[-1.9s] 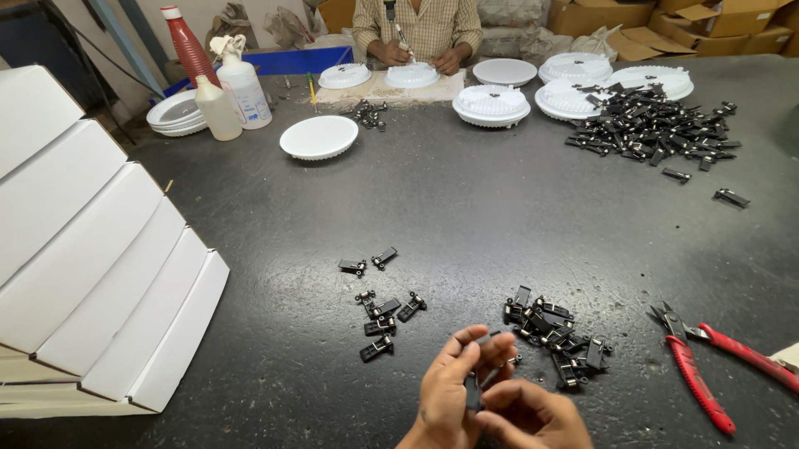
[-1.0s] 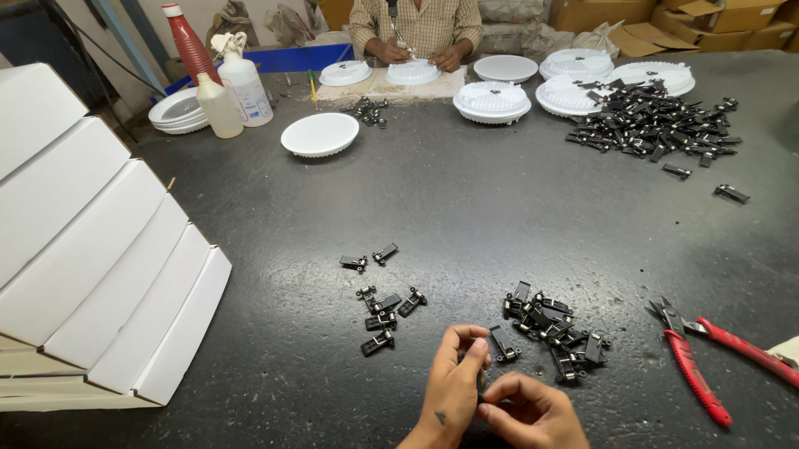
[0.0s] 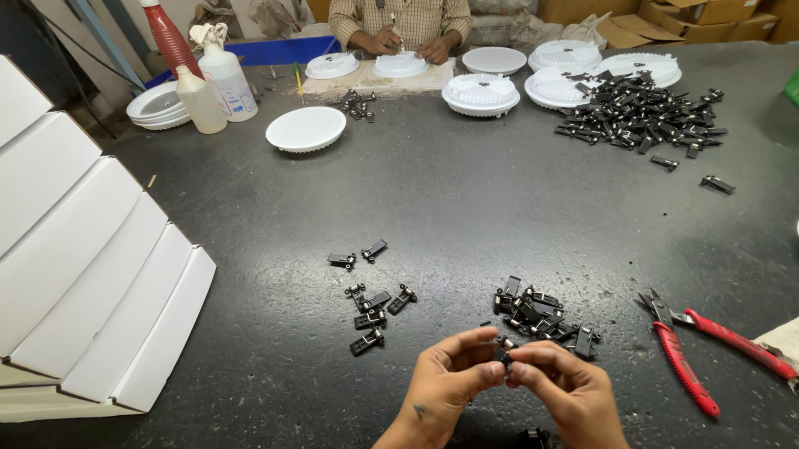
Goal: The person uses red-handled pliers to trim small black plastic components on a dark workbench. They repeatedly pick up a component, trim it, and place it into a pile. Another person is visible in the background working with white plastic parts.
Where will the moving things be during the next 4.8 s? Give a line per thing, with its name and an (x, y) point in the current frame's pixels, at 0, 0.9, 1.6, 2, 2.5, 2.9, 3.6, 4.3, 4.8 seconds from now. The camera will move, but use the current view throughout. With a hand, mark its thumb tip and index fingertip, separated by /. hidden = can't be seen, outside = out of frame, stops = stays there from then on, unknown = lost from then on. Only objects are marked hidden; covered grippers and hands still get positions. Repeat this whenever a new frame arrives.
red-handled pliers: (687, 334) (687, 334) (687, 334) (687, 334) (687, 334) (687, 334) (671, 343) (534, 385) (542, 390)
black plastic spring clip: (501, 357) (506, 361) (344, 253) stops
black plastic spring clip: (536, 438) (536, 438) (540, 430) (499, 391) (489, 379) (513, 356) (446, 346) (458, 358) (461, 365)
left hand: (494, 367)/(492, 334) (500, 369)/(505, 341) (554, 441)/(550, 419) (507, 368)/(513, 357) (485, 347)/(488, 342) (496, 350)/(501, 350) (462, 331)/(473, 321) (486, 353)/(490, 348) (492, 360)/(494, 356)
right hand: (523, 370)/(514, 358) (536, 360)/(524, 351) (551, 359)/(544, 351) (517, 385)/(514, 393) (499, 377)/(503, 403) (533, 351)/(522, 369) (653, 368)/(683, 315) (516, 393)/(505, 333) (528, 396)/(512, 350)

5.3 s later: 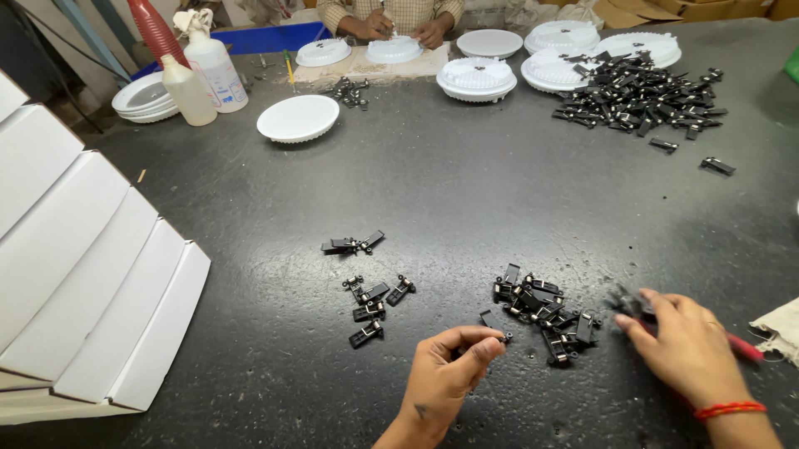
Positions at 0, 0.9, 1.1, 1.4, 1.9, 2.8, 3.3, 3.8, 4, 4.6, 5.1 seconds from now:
black plastic spring clip: (462, 349) (475, 363) (483, 370) (488, 349) (506, 358) (357, 268) (329, 269) stops
black plastic spring clip: (493, 326) (493, 326) (493, 326) (493, 326) (493, 326) (493, 326) (482, 354) (487, 374) (492, 389) (460, 343) (460, 343)
left hand: (493, 344)/(502, 341) (464, 328)/(483, 318) (485, 327)/(498, 331) (484, 335)/(487, 320) (502, 355)/(501, 340) (430, 306)/(431, 283) (497, 351)/(485, 346) (515, 358)/(490, 358) (506, 345)/(499, 350) (466, 319)/(483, 321) (479, 331)/(487, 324)
right hand: (615, 311)/(639, 278) (484, 391)/(493, 381) (494, 389)/(492, 377) (528, 352)/(520, 339) (535, 359)/(525, 349) (578, 317)/(559, 310) (526, 355)/(515, 352) (495, 398)/(489, 384) (497, 397)/(483, 391) (532, 355)/(515, 367) (600, 324)/(615, 298)

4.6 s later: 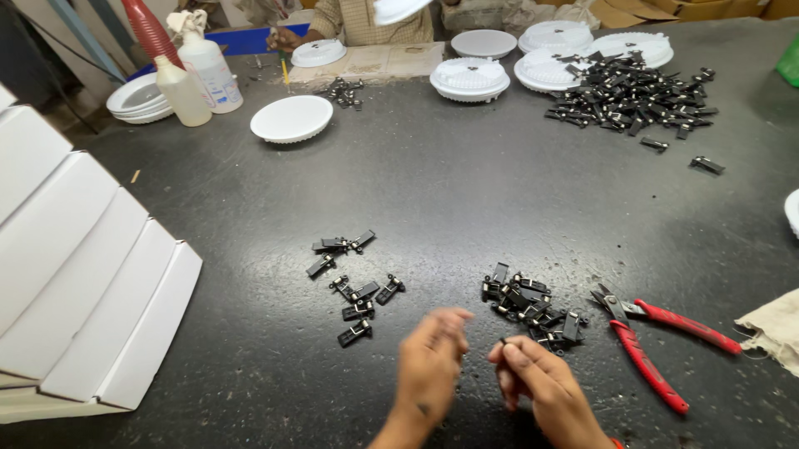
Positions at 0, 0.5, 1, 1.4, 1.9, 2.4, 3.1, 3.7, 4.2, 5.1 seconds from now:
red-handled pliers: (643, 323) (643, 323) (637, 316) (516, 372) (519, 374) (627, 312) stops
black plastic spring clip: (444, 343) (443, 342) (432, 351) (427, 354) (431, 354) (442, 350) (465, 377) (458, 356) (482, 357) (386, 273)
left hand: (450, 318)/(469, 320) (463, 331)/(471, 323) (464, 339)/(467, 328) (462, 341)/(468, 334) (464, 345)/(467, 339) (460, 337)/(467, 333) (479, 350)/(485, 339) (468, 340)/(462, 329) (477, 346)/(481, 330) (473, 309)/(479, 283)
right hand: (518, 354)/(502, 366) (586, 322)/(602, 296) (628, 339)/(643, 294) (508, 392)/(488, 328) (512, 387)/(493, 334) (591, 314)/(618, 279) (511, 368)/(509, 357) (496, 372)/(487, 359) (513, 356)/(510, 343) (548, 322)/(538, 310)

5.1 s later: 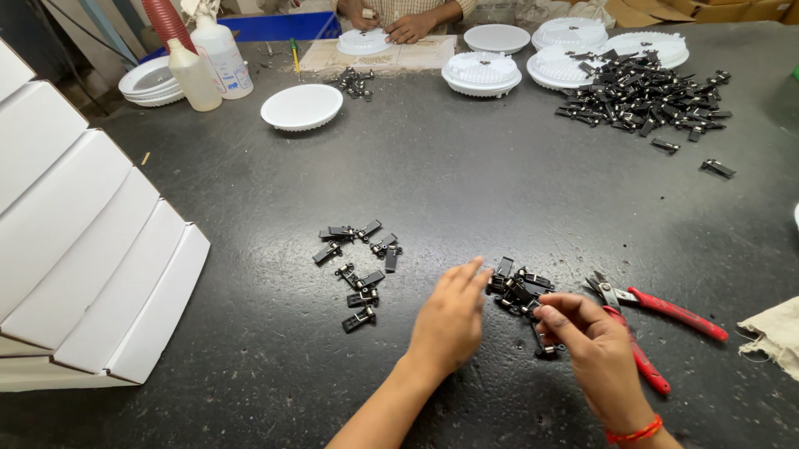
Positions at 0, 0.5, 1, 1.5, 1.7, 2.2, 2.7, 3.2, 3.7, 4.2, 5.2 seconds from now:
red-handled pliers: (633, 309) (633, 309) (633, 309) (633, 309) (633, 309) (633, 309) (615, 297) (515, 349) (524, 350) (609, 295) (643, 302)
black plastic spring clip: hidden (459, 311) (495, 331) (486, 337) (415, 302) (449, 321) (439, 320) (437, 318) (443, 323) (437, 316) (468, 348)
left hand: (477, 297)/(485, 272) (478, 318)/(468, 310) (492, 328)/(488, 324) (471, 304)/(476, 314) (423, 272)/(439, 278) (472, 311)/(478, 313) (469, 309)/(473, 304) (465, 308)/(471, 302) (472, 315)/(474, 311) (465, 304)/(472, 298) (460, 314)/(476, 296)
right hand: (552, 314)/(542, 302) (523, 335)/(515, 325) (504, 345)/(496, 352) (500, 353)/(495, 357) (513, 353)/(499, 354) (552, 329)/(563, 302) (613, 319)/(628, 288) (521, 378)/(500, 305) (514, 372)/(504, 309) (587, 314)/(604, 267) (479, 371)/(475, 357)

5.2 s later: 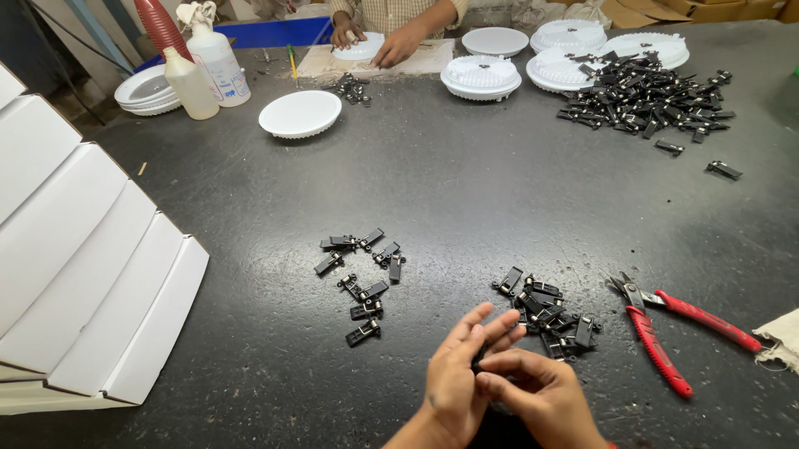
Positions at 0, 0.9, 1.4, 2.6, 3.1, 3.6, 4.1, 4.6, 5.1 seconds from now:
black plastic spring clip: (479, 362) (514, 352) (520, 356) (365, 236) stops
black plastic spring clip: hidden hidden hidden hidden hidden (482, 344) (508, 347) (511, 345) (516, 330)
small heap of black clips: (547, 313) (547, 313) (547, 313) (547, 313) (524, 331) (532, 333) (539, 334) stops
left hand: (470, 326)/(485, 306) (508, 343)/(509, 328) (515, 356)/(515, 336) (399, 290)/(389, 267) (497, 313)/(509, 284) (502, 324)/(481, 325) (515, 327)/(518, 336) (509, 317)/(517, 324) (504, 314)/(514, 320)
right hand: (491, 384)/(486, 369) (544, 349)/(537, 337) (546, 355)/(536, 350) (596, 304)/(588, 296) (509, 355)/(509, 304) (515, 346)/(519, 328) (516, 362)/(511, 355) (518, 354)/(508, 351) (540, 346)/(524, 351)

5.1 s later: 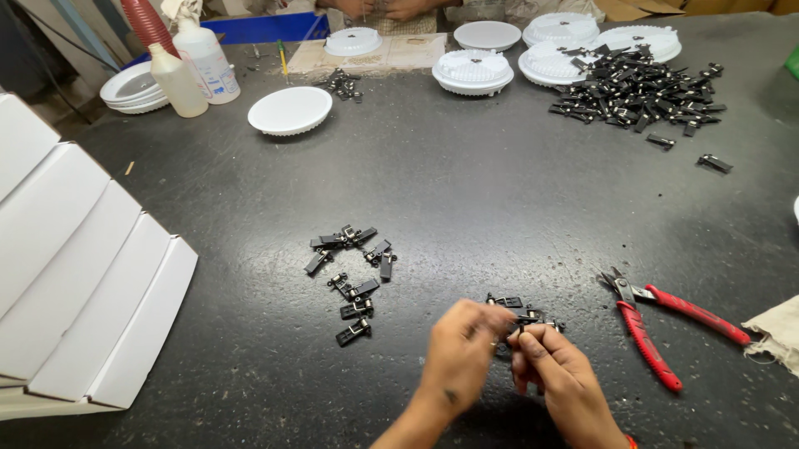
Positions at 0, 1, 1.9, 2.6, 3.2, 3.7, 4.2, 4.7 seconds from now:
red-handled pliers: (649, 304) (557, 322) (544, 349) (641, 304) stops
black plastic spring clip: (506, 327) (453, 320) (464, 325) (491, 335) (474, 346) (504, 317) (530, 339) (529, 336)
left hand: (493, 311)/(503, 316) (485, 305)/(490, 302) (496, 314)/(498, 314) (516, 327)/(520, 329) (464, 308)/(480, 293) (507, 326)/(501, 311) (522, 336)/(527, 318) (527, 346)/(523, 324)
right hand: (531, 342)/(515, 348) (566, 352)/(561, 290) (534, 357)/(522, 308) (564, 327)/(558, 306) (510, 367)/(511, 355) (540, 350)/(535, 335) (561, 334)/(559, 321) (558, 336)/(556, 326)

